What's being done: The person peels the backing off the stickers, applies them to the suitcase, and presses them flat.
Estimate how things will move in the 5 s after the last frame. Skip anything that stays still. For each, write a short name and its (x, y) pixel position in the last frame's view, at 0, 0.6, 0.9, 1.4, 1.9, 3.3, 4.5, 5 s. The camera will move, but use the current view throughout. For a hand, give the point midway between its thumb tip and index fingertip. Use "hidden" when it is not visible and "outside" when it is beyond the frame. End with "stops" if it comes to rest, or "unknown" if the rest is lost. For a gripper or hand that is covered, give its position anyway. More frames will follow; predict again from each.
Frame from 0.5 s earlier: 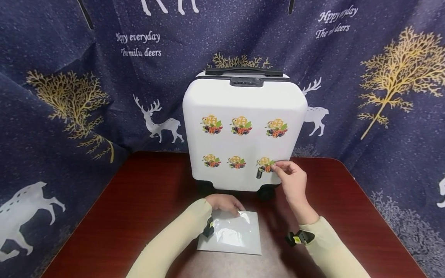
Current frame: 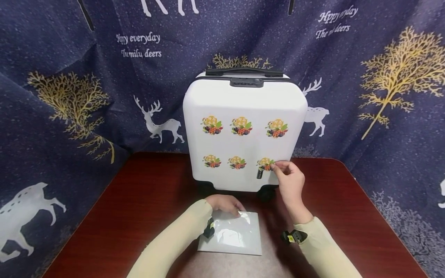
left hand: (241, 218) (242, 218) (242, 217) (242, 217) (241, 217) (241, 218) (239, 215) (216, 214)
right hand: (274, 164) (273, 163) (274, 164) (274, 165) (275, 166) (266, 198) (259, 222) (263, 219)

